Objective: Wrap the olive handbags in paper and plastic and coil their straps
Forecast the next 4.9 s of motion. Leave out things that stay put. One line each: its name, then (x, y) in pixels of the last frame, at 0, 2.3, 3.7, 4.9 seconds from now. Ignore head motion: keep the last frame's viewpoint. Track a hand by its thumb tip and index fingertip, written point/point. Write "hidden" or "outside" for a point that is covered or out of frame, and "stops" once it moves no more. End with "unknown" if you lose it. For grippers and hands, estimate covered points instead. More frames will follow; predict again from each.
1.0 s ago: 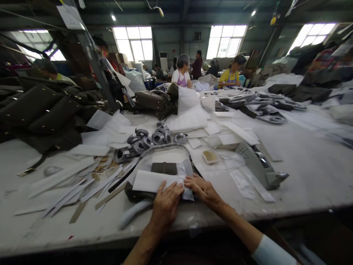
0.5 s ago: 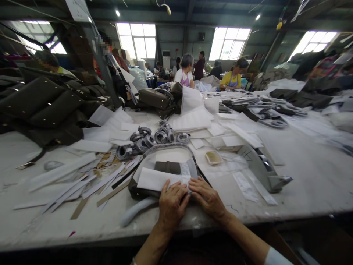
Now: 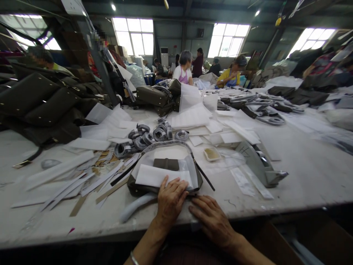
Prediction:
right hand: (203, 218)/(191, 210) (186, 184)/(182, 185) (182, 180)/(184, 180) (193, 166)/(193, 167)

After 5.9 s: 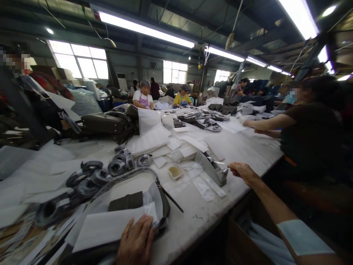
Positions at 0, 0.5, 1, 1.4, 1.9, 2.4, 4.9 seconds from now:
olive handbag with white padding: (120, 220) (121, 221) (120, 223) (122, 223) (124, 220) (122, 223) (133, 211)

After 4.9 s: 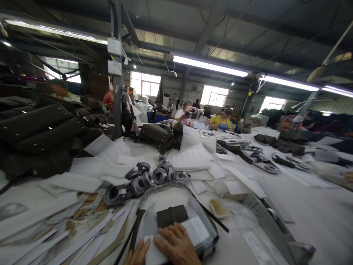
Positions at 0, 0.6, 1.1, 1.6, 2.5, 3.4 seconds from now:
olive handbag with white padding: (174, 231) (176, 230) (176, 238) (178, 234) stops
right hand: outside/(155, 239) (158, 253)/(156, 248) outside/(155, 250) outside/(160, 247) outside/(151, 245) (140, 215)/(140, 222)

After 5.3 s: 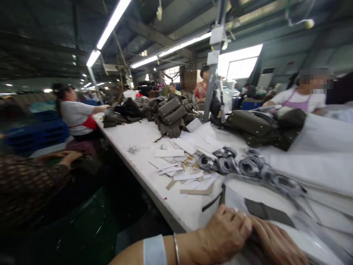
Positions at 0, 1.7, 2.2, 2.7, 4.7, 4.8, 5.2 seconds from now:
olive handbag with white padding: (270, 228) hidden (271, 226) (272, 228) (270, 211) (270, 211) (262, 200)
translucent plastic wrapping strip: hidden hidden hidden hidden (232, 230) (231, 229) (225, 223)
right hand: (256, 239)/(247, 224) outside outside outside unknown

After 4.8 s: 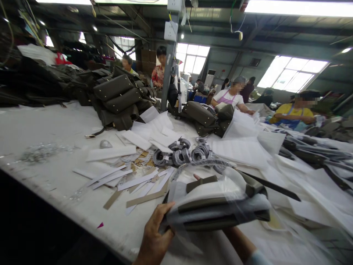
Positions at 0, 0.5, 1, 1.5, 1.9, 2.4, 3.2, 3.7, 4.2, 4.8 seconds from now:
olive handbag with white padding: (216, 202) (211, 194) (216, 203) (221, 215) stops
translucent plastic wrapping strip: (185, 239) (179, 235) (181, 240) (192, 247) (190, 260) (192, 256) (202, 250) (196, 245) (198, 245) hidden
left hand: (169, 223)/(173, 205) (166, 221)/(167, 202) (174, 224)/(175, 207) (182, 232)/(195, 219) (177, 232)/(195, 221) (180, 233)/(198, 223) (188, 240)/(201, 232) (192, 235)/(202, 231) (192, 236)/(203, 232) (194, 242)/(205, 235)

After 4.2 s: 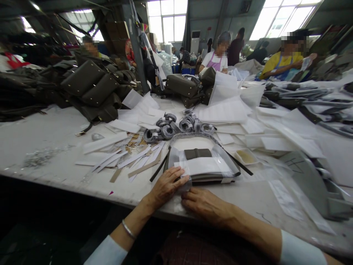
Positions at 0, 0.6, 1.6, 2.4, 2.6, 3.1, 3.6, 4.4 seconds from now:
translucent plastic wrapping strip: (185, 187) hidden (185, 195) (185, 184) (187, 185) (188, 203) (188, 205) (188, 176)
left hand: (180, 182)/(188, 178) (181, 185)/(189, 179) (181, 186)/(188, 183) (180, 188)/(188, 183) (183, 180)/(187, 183) (186, 183)/(188, 184) (189, 183)/(192, 180) (184, 183)/(187, 185)
right hand: (188, 207)/(187, 209) (183, 202)/(180, 204) (193, 210)/(188, 211) (190, 186)/(189, 188) (194, 189)/(193, 190) (198, 209)/(194, 216) (196, 213)/(191, 218) (189, 169)/(192, 172)

